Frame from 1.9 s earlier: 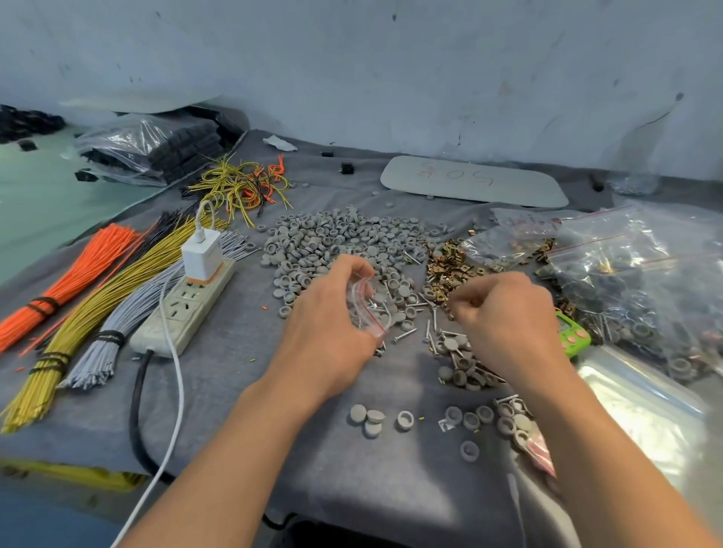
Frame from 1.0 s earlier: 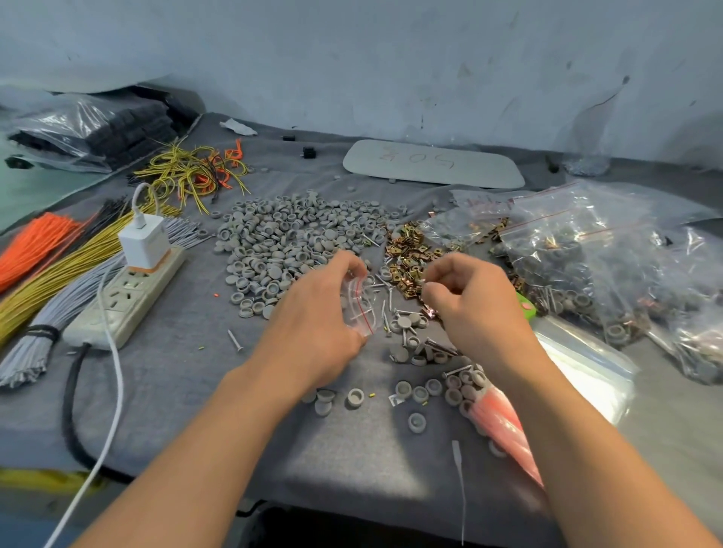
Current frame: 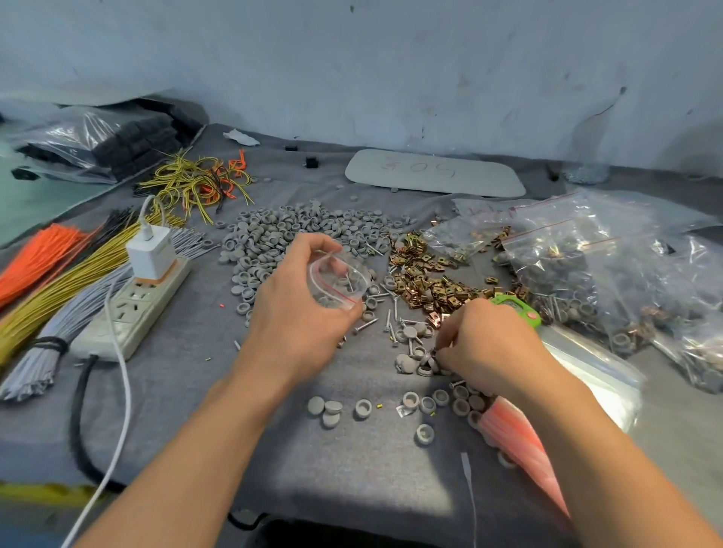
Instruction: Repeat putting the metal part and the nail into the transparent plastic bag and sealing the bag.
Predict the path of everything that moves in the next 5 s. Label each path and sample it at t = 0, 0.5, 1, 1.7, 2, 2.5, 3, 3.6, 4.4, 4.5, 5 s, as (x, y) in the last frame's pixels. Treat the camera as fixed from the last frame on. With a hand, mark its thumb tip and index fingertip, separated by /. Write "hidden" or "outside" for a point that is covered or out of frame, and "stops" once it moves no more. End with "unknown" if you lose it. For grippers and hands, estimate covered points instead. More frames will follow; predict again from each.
small clear zip bag: (337, 281) (363, 303) (371, 306) (364, 300) (356, 300) (366, 312) (334, 283) (333, 294) (330, 294) (328, 295) (329, 300)
silver nail: hidden (425, 291) (401, 280) hidden hidden hidden hidden hidden hidden hidden hidden
left hand: (359, 302)/(340, 254) (378, 325)/(370, 275) (384, 334)/(380, 276) (381, 329)/(372, 269) (371, 328)/(364, 271) (375, 341)/(378, 283) (357, 310)/(339, 254) (346, 323)/(339, 268) (349, 320)/(335, 261) (344, 319)/(332, 261) (343, 321)/(334, 267)
right hand: (443, 355)/(437, 359) (431, 294)/(428, 304) (414, 288)/(401, 273) (446, 359)/(432, 358) (446, 364)/(441, 366) (398, 301)/(389, 293) (422, 307)/(406, 305) (422, 319)/(411, 313) (386, 323)/(390, 328) (378, 323)/(388, 330) (365, 313)/(379, 324)

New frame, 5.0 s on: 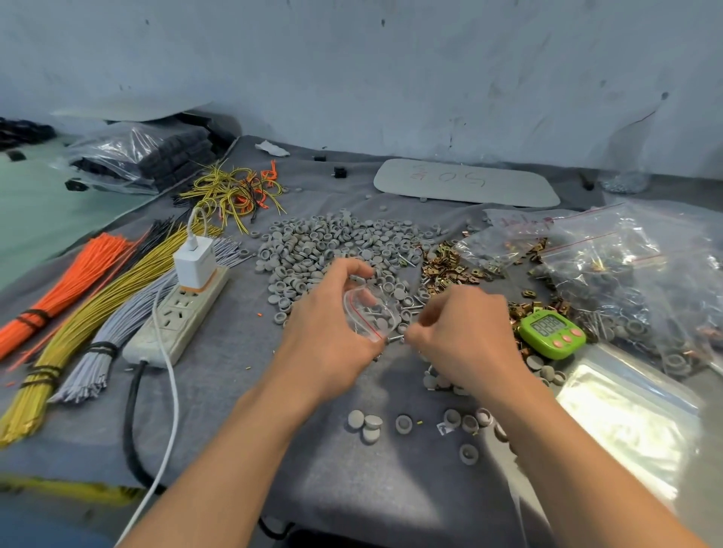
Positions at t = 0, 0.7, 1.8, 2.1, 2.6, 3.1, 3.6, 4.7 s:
small clear zip bag: (368, 313) (369, 313) (380, 309) (397, 316) (416, 322) (429, 333) (418, 315) (430, 318)
left hand: (382, 334)/(374, 280) (379, 341)/(377, 282) (397, 338)/(389, 267) (411, 342)/(409, 273) (421, 354)/(426, 285) (442, 357)/(443, 290) (432, 347)/(431, 278) (436, 348)/(441, 285)
right hand: (403, 326)/(417, 337) (422, 324)/(412, 332) (506, 335)/(474, 310) (511, 341)/(483, 333) (482, 323)/(475, 312) (462, 331)/(460, 308) (508, 346)/(490, 344) (530, 369)/(507, 372)

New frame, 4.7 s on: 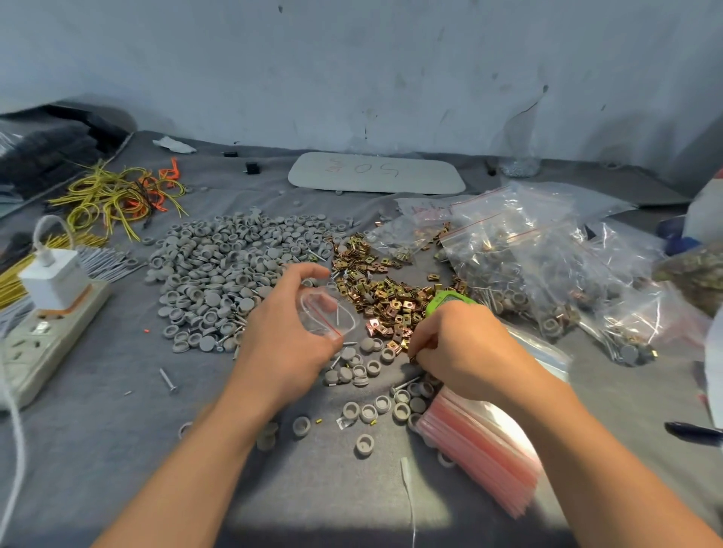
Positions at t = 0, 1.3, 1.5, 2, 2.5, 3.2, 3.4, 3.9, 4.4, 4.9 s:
small clear zip bag: (327, 313) (361, 314) (357, 316) (331, 307) (309, 285) (328, 301) (338, 306) (341, 312) (334, 302) (314, 293)
brass metal clip: (412, 358) (362, 290) hidden hidden hidden hidden hidden hidden hidden hidden
brass metal clip: hidden hidden hidden hidden (398, 338) (394, 309) (376, 293) (355, 297) hidden hidden
left hand: (337, 342)/(333, 279) (377, 329)/(378, 279) (376, 331)/(370, 275) (352, 328)/(351, 271) (341, 306)/(312, 250) (345, 324)/(332, 262) (356, 327)/(341, 267) (357, 330)/(349, 271) (355, 325)/(336, 265) (339, 312)/(313, 255)
right hand: (428, 350)/(406, 357) (369, 295)/(353, 290) (357, 293)/(346, 295) (344, 307)/(322, 294) (395, 329)/(395, 330) (397, 310)/(389, 316) (379, 295)/(373, 294) (360, 311)/(355, 290) (377, 259)/(373, 290) (390, 336)/(390, 331)

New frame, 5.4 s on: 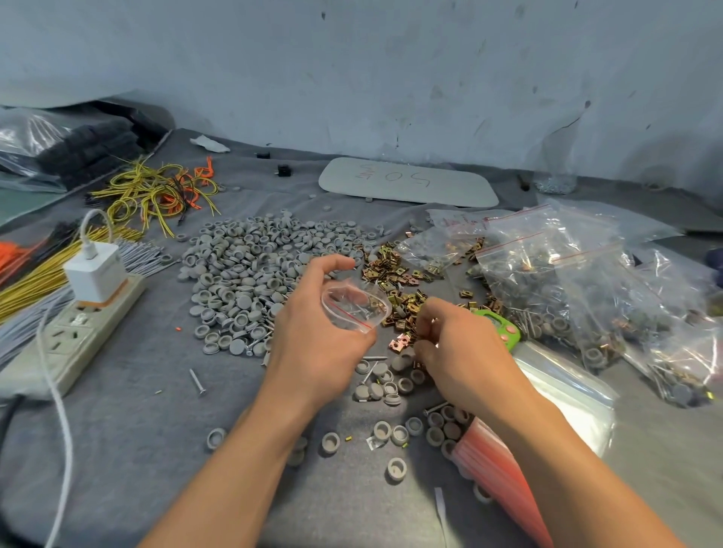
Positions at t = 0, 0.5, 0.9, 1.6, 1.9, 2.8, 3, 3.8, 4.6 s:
small clear zip bag: (356, 306) (353, 306) (351, 308) (375, 327) (375, 323) (370, 317) (365, 305) (383, 291) (367, 300)
left hand: (374, 333)/(360, 271) (372, 332)/(358, 271) (367, 333)/(356, 271) (386, 353)/(390, 284) (391, 352)/(387, 279) (359, 284)/(380, 294) (372, 335)/(374, 311) (385, 339)/(386, 316) (374, 356)/(389, 312)
right hand: (419, 342)/(425, 339) (408, 346)/(385, 336) (408, 345)/(399, 341) (401, 329)/(399, 316) (407, 302)/(397, 290) (386, 338)/(381, 328) (406, 335)/(400, 319) (393, 351)/(397, 322) (393, 357)/(399, 327)

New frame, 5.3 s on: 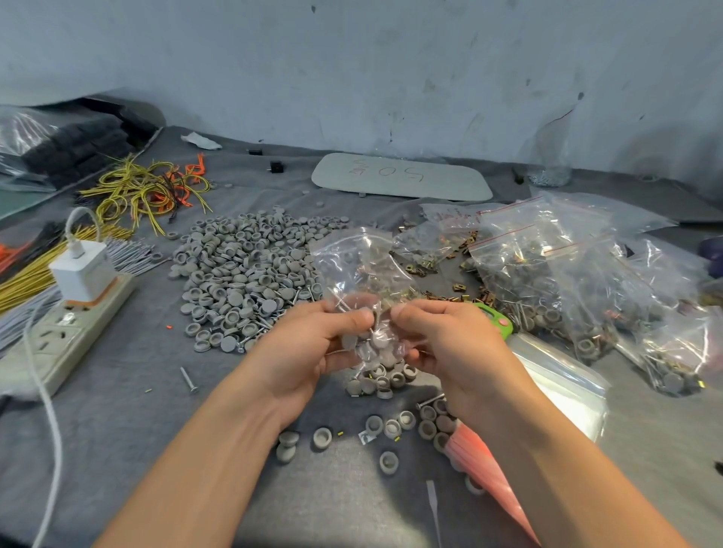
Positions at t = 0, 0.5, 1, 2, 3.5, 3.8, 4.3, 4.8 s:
small clear zip bag: (364, 296) (349, 318) (281, 268) (348, 330) (340, 327) (341, 327) (338, 322) (329, 311)
left hand: (373, 321)/(380, 308) (367, 315)/(386, 294) (298, 283)/(290, 235) (380, 360)/(370, 289) (357, 356)/(360, 266) (355, 356)/(360, 267) (359, 348)/(347, 251) (359, 336)/(318, 230)
right hand: (386, 316)/(381, 321) (368, 332)/(357, 341) (430, 362)/(388, 337) (407, 326)/(383, 322) (378, 330)/(376, 311) (371, 338)/(368, 310) (361, 332)/(366, 308) (351, 302)/(348, 285)

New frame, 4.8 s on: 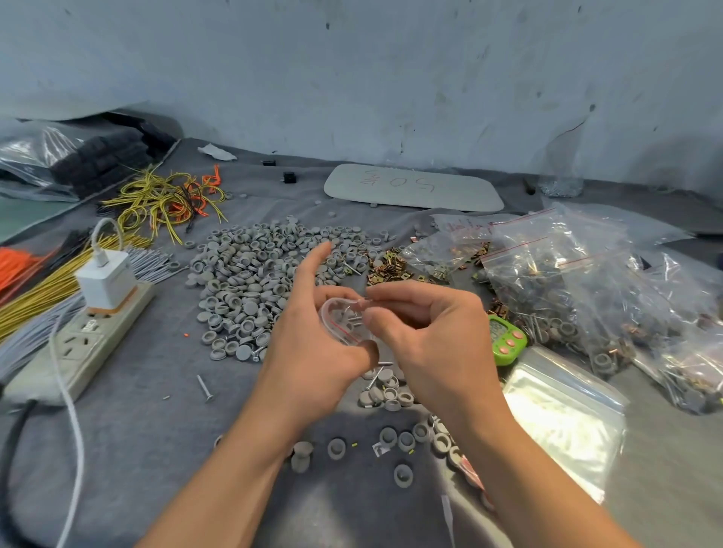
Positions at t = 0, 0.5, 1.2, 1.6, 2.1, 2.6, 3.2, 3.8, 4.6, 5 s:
small clear zip bag: (345, 322) (351, 356) (382, 327) (377, 345) (361, 348) (365, 348) (364, 349) (367, 327) (635, 298) (638, 306)
left hand: (374, 347)/(334, 242) (361, 345)/(362, 264) (357, 292)/(359, 281) (340, 285)/(345, 285) (344, 301)/(338, 302) (362, 309)/(360, 307) (364, 306)/(366, 303) (322, 272)/(365, 290) (604, 341)/(574, 292) (612, 352)/(613, 283)
right hand: (366, 314)/(363, 297) (363, 364)/(351, 310) (417, 290)/(410, 300) (403, 303)/(409, 310) (395, 306)/(402, 310) (380, 305)/(383, 306) (360, 311)/(363, 309) (352, 377)/(342, 354) (599, 340)/(601, 341) (664, 330)/(667, 316)

